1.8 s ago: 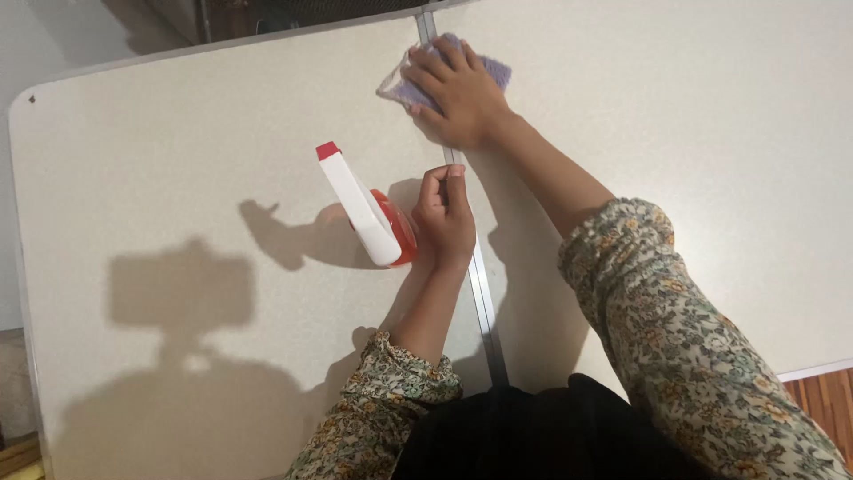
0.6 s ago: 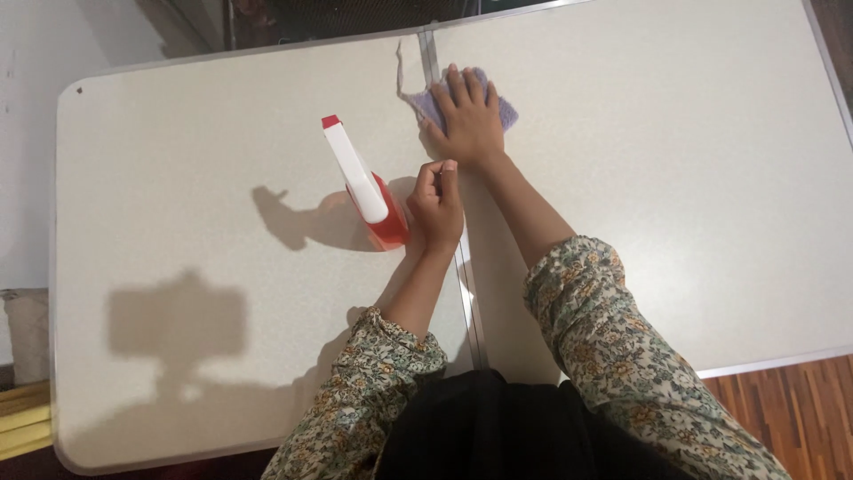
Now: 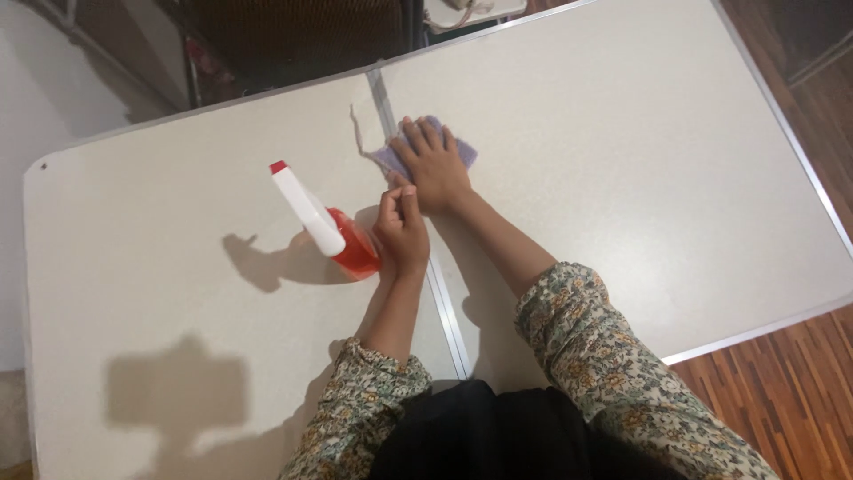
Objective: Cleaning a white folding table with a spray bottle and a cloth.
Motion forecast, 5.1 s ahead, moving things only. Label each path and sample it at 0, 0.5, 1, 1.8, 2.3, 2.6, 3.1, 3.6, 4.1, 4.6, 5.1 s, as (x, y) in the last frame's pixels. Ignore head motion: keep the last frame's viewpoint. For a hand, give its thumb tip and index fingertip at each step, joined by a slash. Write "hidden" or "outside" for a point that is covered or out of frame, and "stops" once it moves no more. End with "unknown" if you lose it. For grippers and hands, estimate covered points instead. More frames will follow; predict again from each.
purple knitted cloth: (426, 149) (460, 180) (531, 158) (529, 162) (467, 194) (488, 175) (566, 149) (583, 157) (502, 173) (482, 182) (559, 151)
right hand: (392, 177)/(394, 139) (421, 203)/(425, 166) (488, 166)/(508, 128) (489, 169)/(511, 132) (427, 223)/(428, 183) (445, 202)/(451, 159) (524, 152)/(544, 116) (542, 143)/(577, 118) (459, 191)/(473, 150) (444, 207)/(445, 167) (516, 156)/(532, 122)

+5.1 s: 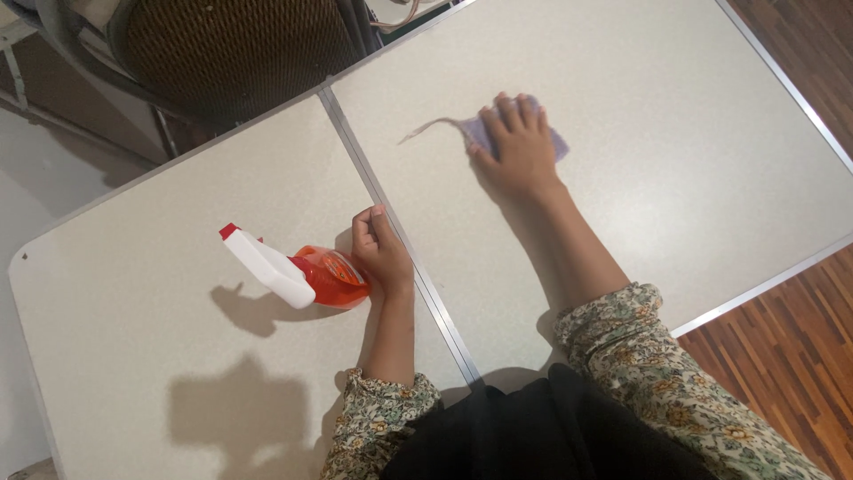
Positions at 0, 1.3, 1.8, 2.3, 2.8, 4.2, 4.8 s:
purple knitted cloth: (516, 133) (469, 174) (435, 202) (494, 149) (560, 132) (438, 202) (490, 152)
right hand: (474, 148)/(484, 110) (425, 196)/(439, 152) (409, 237)/(395, 201) (458, 170)/(459, 131) (519, 131)/(539, 95) (408, 240)/(398, 200) (449, 176)/(454, 134)

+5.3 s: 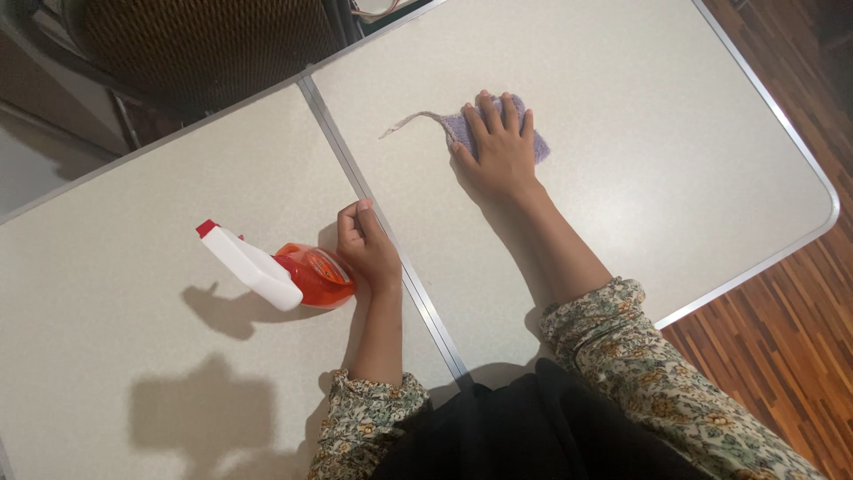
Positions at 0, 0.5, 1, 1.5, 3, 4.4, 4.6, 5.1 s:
purple knitted cloth: (497, 133) (497, 132) (498, 132) (497, 132) (478, 139) (438, 173) stops
right hand: (457, 149)/(470, 107) (456, 147)/(470, 106) (456, 147)/(469, 106) (456, 149)/(470, 107) (436, 162)/(441, 121) (402, 208)/(400, 163) (399, 213)/(395, 168) (398, 213)/(395, 170)

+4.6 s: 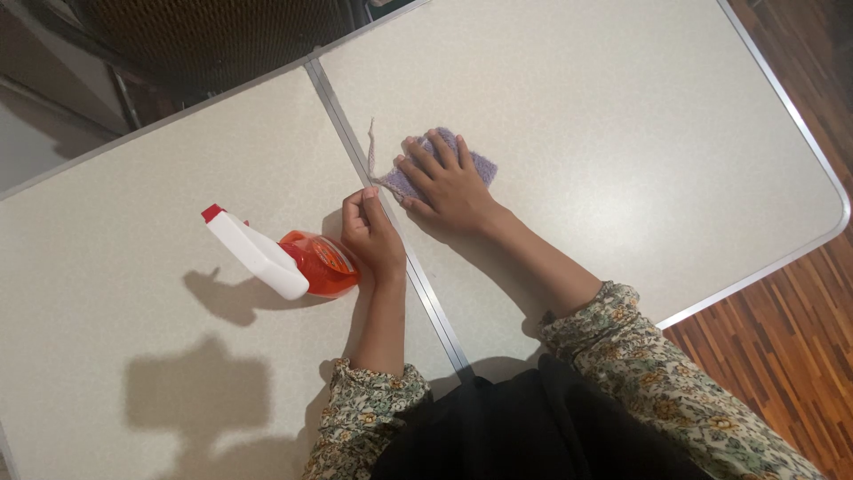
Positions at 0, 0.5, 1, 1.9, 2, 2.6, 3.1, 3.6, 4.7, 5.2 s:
purple knitted cloth: (441, 165) (441, 165) (441, 166) (463, 147) (472, 140) (529, 119) (525, 121) (490, 135) (513, 120) (569, 113)
right hand: (405, 202)/(402, 157) (404, 202)/(401, 159) (403, 202)/(401, 159) (426, 179)/(426, 135) (433, 170)/(435, 125) (486, 124)/(505, 86) (483, 128)/(503, 89) (448, 153)/(461, 110) (470, 138)/(481, 96) (527, 105)/(558, 71)

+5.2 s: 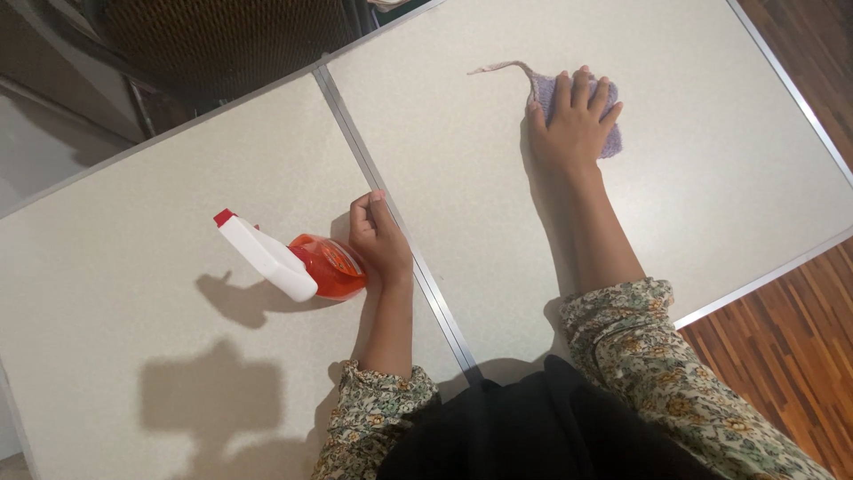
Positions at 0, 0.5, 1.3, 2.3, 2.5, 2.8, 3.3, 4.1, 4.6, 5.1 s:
purple knitted cloth: (577, 116) (526, 131) (381, 158) (363, 110) (379, 135) (407, 171) (461, 192) (631, 126) (641, 138) (539, 162)
right hand: (535, 108)/(566, 74) (482, 135)/(505, 94) (361, 201)/(340, 163) (337, 140)/(326, 106) (356, 168)/(340, 134) (380, 203)/(369, 171) (431, 224)/(421, 187) (594, 116)/(615, 82) (606, 120)/(636, 94) (499, 171)/(512, 132)

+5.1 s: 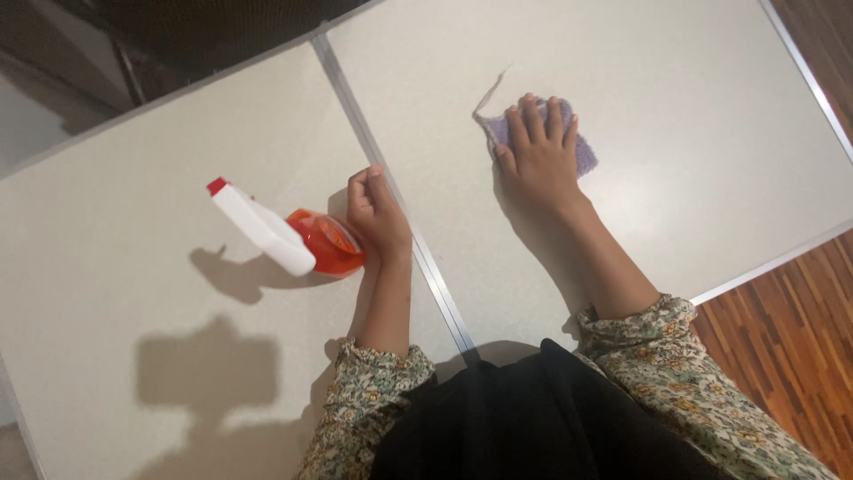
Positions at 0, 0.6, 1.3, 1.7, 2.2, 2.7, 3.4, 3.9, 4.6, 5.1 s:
purple knitted cloth: (541, 140) (468, 190) (568, 138) (562, 145) (482, 179) (515, 155) (587, 137) (457, 139) (364, 79) (361, 57)
right hand: (500, 149)/(514, 108) (432, 223)/(428, 176) (527, 136)/(547, 98) (518, 141)/(540, 104) (442, 211)/(439, 169) (472, 178)/(477, 136) (545, 128)/(573, 93) (418, 160)/(417, 122) (336, 110)/(321, 73) (327, 85)/(322, 44)

